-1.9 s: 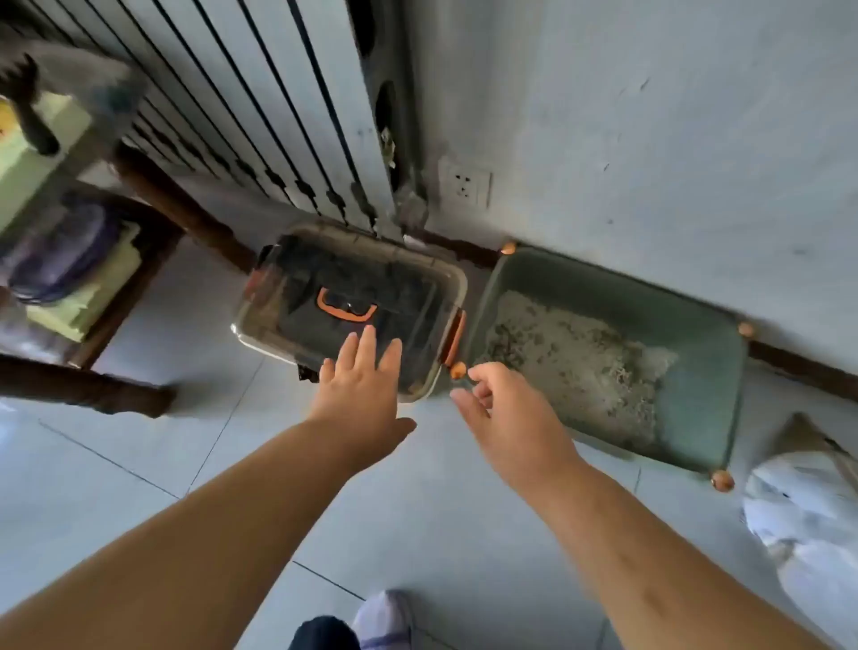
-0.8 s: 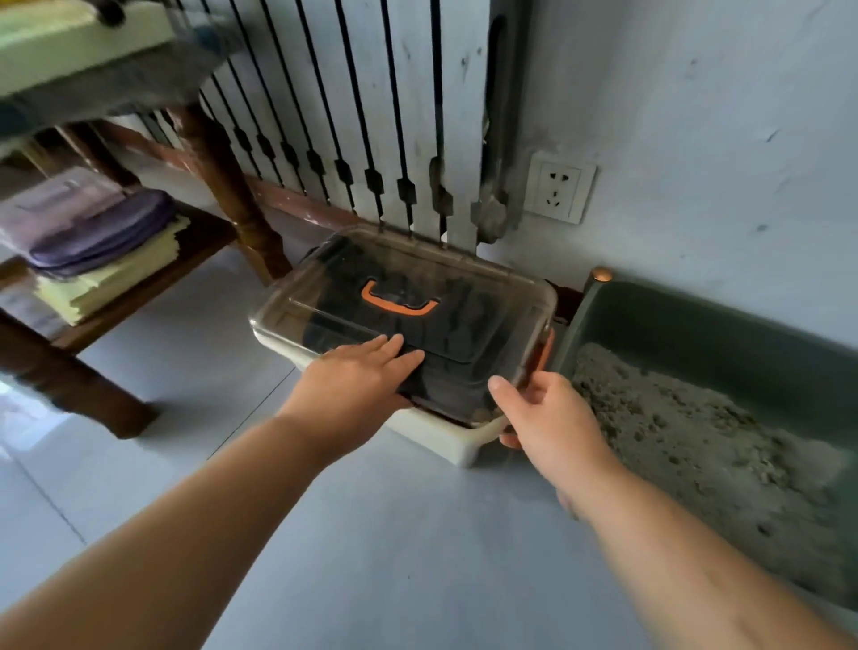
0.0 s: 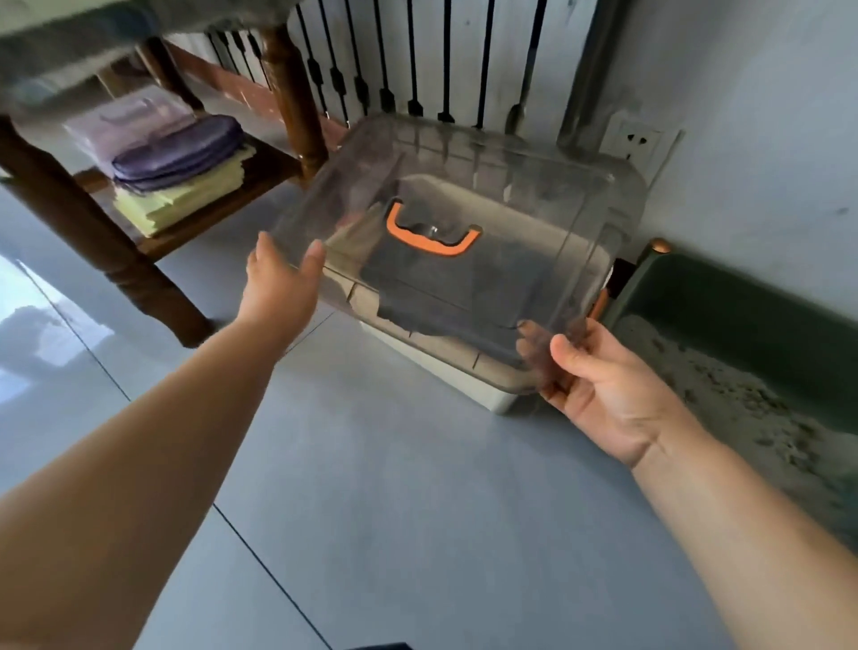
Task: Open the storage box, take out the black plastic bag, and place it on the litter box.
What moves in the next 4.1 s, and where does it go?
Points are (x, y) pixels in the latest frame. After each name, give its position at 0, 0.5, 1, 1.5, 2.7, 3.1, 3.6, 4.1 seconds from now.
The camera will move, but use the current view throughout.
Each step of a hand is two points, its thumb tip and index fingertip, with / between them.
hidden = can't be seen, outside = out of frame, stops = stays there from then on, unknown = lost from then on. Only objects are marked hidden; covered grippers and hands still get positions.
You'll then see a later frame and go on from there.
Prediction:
clear plastic lid with orange handle: (456, 248) (419, 363) (412, 404) (427, 422) stops
cream slotted litter scoop: hidden hidden (531, 360) (531, 360) (498, 323) (596, 287) (722, 400) (696, 404)
black plastic bag: hidden (437, 283) (437, 283) (437, 283) (453, 271) (472, 246) (464, 266) (451, 266)
left hand: (320, 241)/(268, 230) (266, 290)/(275, 327) (297, 314)/(301, 351) (370, 267)/(342, 252) (403, 263)/(404, 268) (466, 291)/(460, 245) (516, 321)/(510, 260) (478, 318)/(453, 279)
right hand: (549, 339)/(555, 309) (506, 480)/(516, 452) (502, 483)/(505, 484) (570, 373)/(577, 366) (519, 317)/(554, 327) (751, 277)/(744, 272) (780, 481)/(775, 466) (690, 399)/(693, 393)

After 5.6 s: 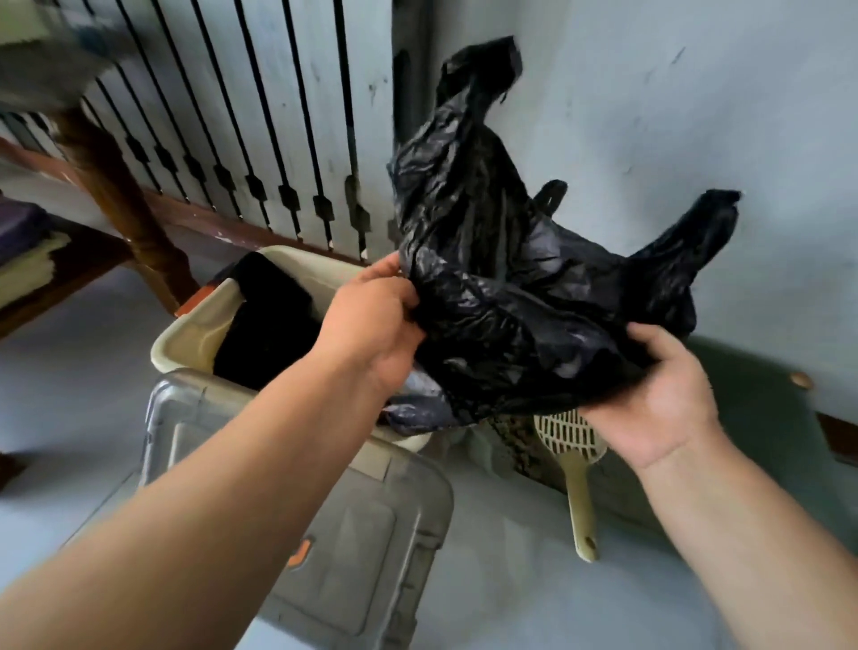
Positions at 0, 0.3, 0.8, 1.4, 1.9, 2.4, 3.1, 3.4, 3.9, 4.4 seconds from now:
black plastic bag: (530, 302) (573, 363) (620, 570) (610, 597) outside outside (643, 616) outside outside outside
left hand: (421, 309)/(435, 254) (498, 298)/(494, 322) (594, 460)/(529, 381) (513, 615)/(508, 623) outside/(607, 649) outside/(556, 641) (557, 545)/(571, 571) (668, 634)/(609, 642) outside (502, 609)/(528, 592)
right hand: (606, 323)/(573, 296) (605, 408)/(588, 402) (656, 499)/(633, 491) (658, 576)/(620, 577) (717, 626)/(664, 633) outside/(684, 630) outside/(676, 620) (676, 625)/(664, 616) (668, 625)/(657, 638) outside/(664, 578)

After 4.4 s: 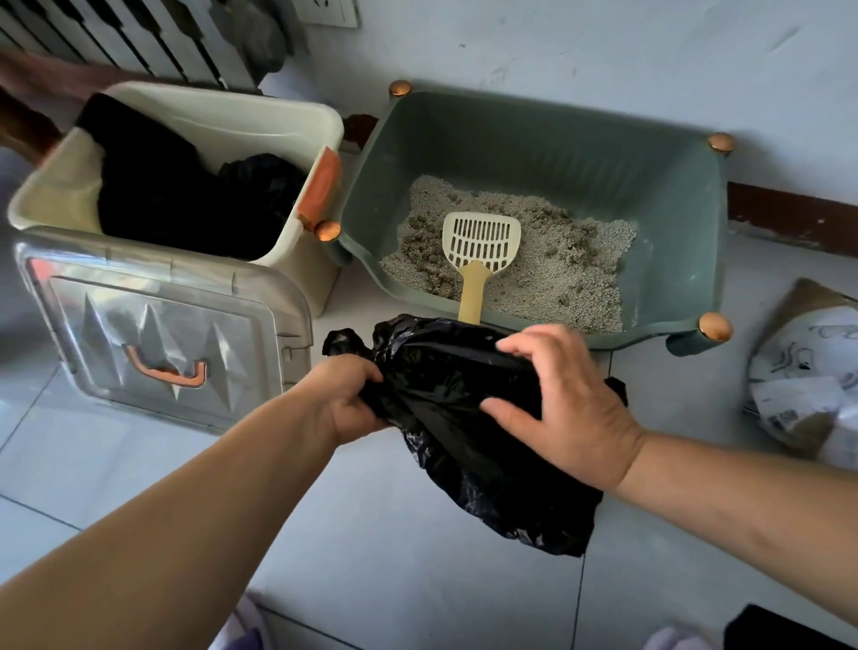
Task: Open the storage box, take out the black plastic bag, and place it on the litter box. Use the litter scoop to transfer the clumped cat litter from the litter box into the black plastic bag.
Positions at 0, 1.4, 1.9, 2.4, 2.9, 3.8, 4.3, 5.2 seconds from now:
cream slotted litter scoop: (476, 263) (471, 258) (530, 277) (471, 268) (458, 246) (537, 209) (507, 328) (545, 242)
black plastic bag: (476, 422) (470, 430) (466, 416) (464, 411) (456, 399) (463, 382) (462, 403) (458, 412)
left hand: (373, 391)/(396, 376) (383, 355)/(380, 364) (388, 338)/(381, 352) (376, 331)/(376, 345) (364, 322)/(365, 334) (364, 292)/(360, 301) (362, 300)/(363, 315) (372, 298)/(376, 324)
right hand: (484, 400)/(498, 341) (466, 306)/(482, 299) (575, 272)/(596, 295) (506, 268)/(512, 292) (496, 254)/(494, 268) (588, 228)/(577, 235) (579, 324)/(571, 313) (603, 271)/(594, 274)

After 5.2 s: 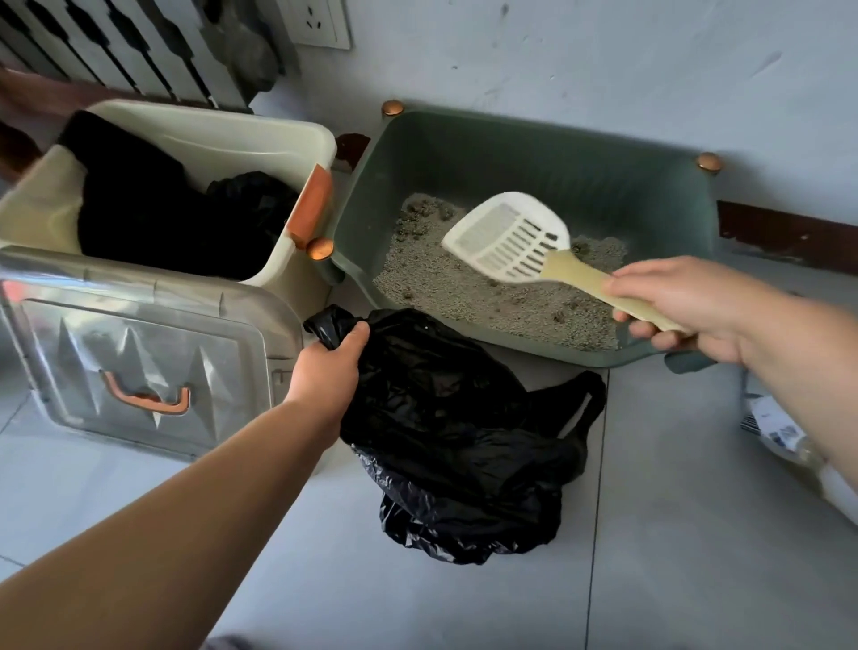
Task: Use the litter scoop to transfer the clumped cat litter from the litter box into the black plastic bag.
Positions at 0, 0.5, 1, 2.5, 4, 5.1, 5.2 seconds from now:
cream slotted litter scoop: (547, 260) (575, 313) (540, 273) (507, 249) (456, 401) (474, 280) (470, 278)
black plastic bag: (459, 436) (464, 437) (461, 437) (456, 438) (446, 457) (451, 443) (449, 442)
left hand: (368, 319)/(372, 345) (385, 319)/(384, 351) (384, 342)/(355, 334) (364, 347)/(343, 337) (325, 385)/(319, 367) (350, 371)/(350, 364) (348, 369)/(349, 363)
right hand: (604, 289)/(594, 292) (594, 342)/(569, 319) (554, 311)/(546, 319) (549, 295)/(534, 275) (539, 405)/(499, 373) (501, 308)/(489, 312) (499, 305)/(488, 312)

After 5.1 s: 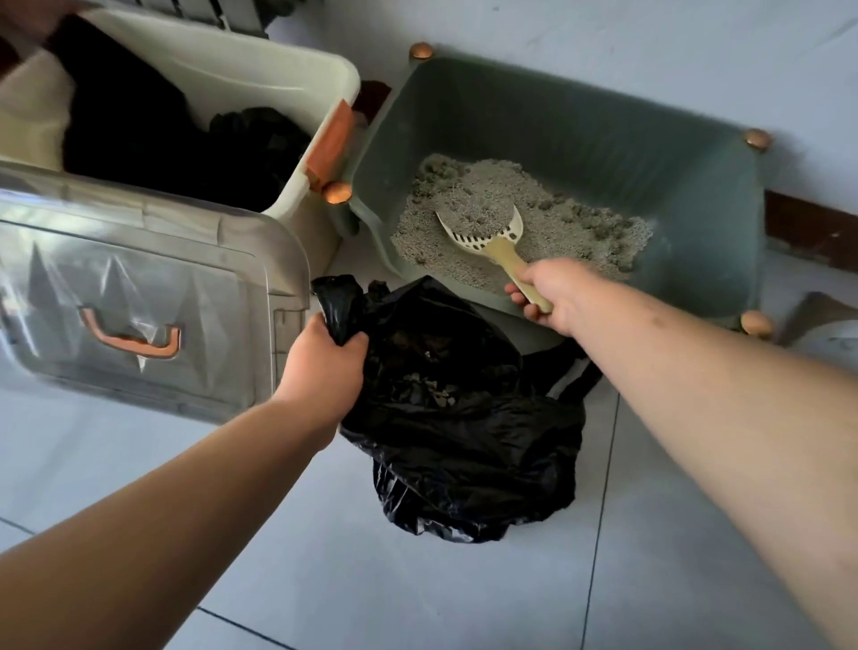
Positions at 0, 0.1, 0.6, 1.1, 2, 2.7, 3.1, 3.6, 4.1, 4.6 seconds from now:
cream slotted litter scoop: (496, 245) (492, 243) (531, 259) (548, 268) (515, 290) (528, 275) (511, 241) (496, 212) (486, 213) (513, 206)
black plastic bag: (463, 413) (461, 412) (457, 415) (451, 422) (454, 421) (449, 422) (445, 420) (453, 406) (455, 406) (450, 414)
left hand: (359, 327)/(359, 321) (358, 325)/(358, 320) (352, 335)/(353, 325) (346, 347)/(344, 336) (346, 329)/(341, 325) (332, 343)/(330, 338) (333, 333)/(333, 323) (342, 316)/(342, 308) (353, 318)/(351, 318) (344, 327)/(344, 316)
right hand: (522, 278)/(509, 281) (519, 275)/(508, 280) (573, 313)/(564, 293) (587, 327)/(574, 305) (591, 363)/(571, 330) (593, 346)/(574, 316) (554, 262)/(545, 272) (533, 246)/(529, 233) (532, 245)/(525, 235) (565, 246)/(552, 236)

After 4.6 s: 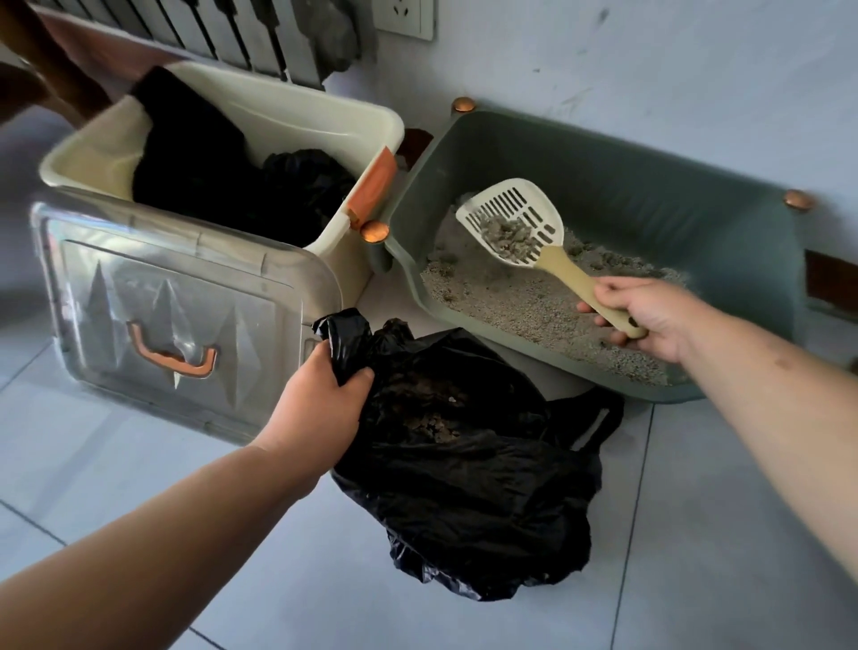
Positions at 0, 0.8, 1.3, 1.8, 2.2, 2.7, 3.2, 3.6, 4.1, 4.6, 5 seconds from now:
cream slotted litter scoop: (543, 252) (554, 308) (496, 435) (547, 343) (617, 377) (654, 332) (621, 294) (600, 284) (563, 302) (498, 366) (519, 358)
black plastic bag: (469, 458) (448, 479) (446, 482) (456, 475) (479, 471) (483, 467) (479, 463) (474, 462) (463, 468) (454, 474) (454, 475)
left hand: (370, 361)/(372, 350) (334, 390)/(336, 377) (319, 397)/(327, 393) (338, 392)/(344, 387) (403, 373)/(403, 363) (403, 367)/(406, 363) (404, 363)/(406, 360) (389, 368)/(392, 363) (361, 370)/(362, 361) (333, 370)/(334, 361) (335, 378)/(337, 372)
right hand: (595, 295)/(581, 284) (617, 361)/(603, 340) (594, 477)/(566, 445) (637, 409)/(615, 378) (632, 404)/(606, 380) (641, 349)/(630, 337) (627, 347)/(614, 329) (624, 341)/(617, 324) (608, 375)/(597, 346) (590, 452)/(567, 407) (611, 446)/(593, 399)

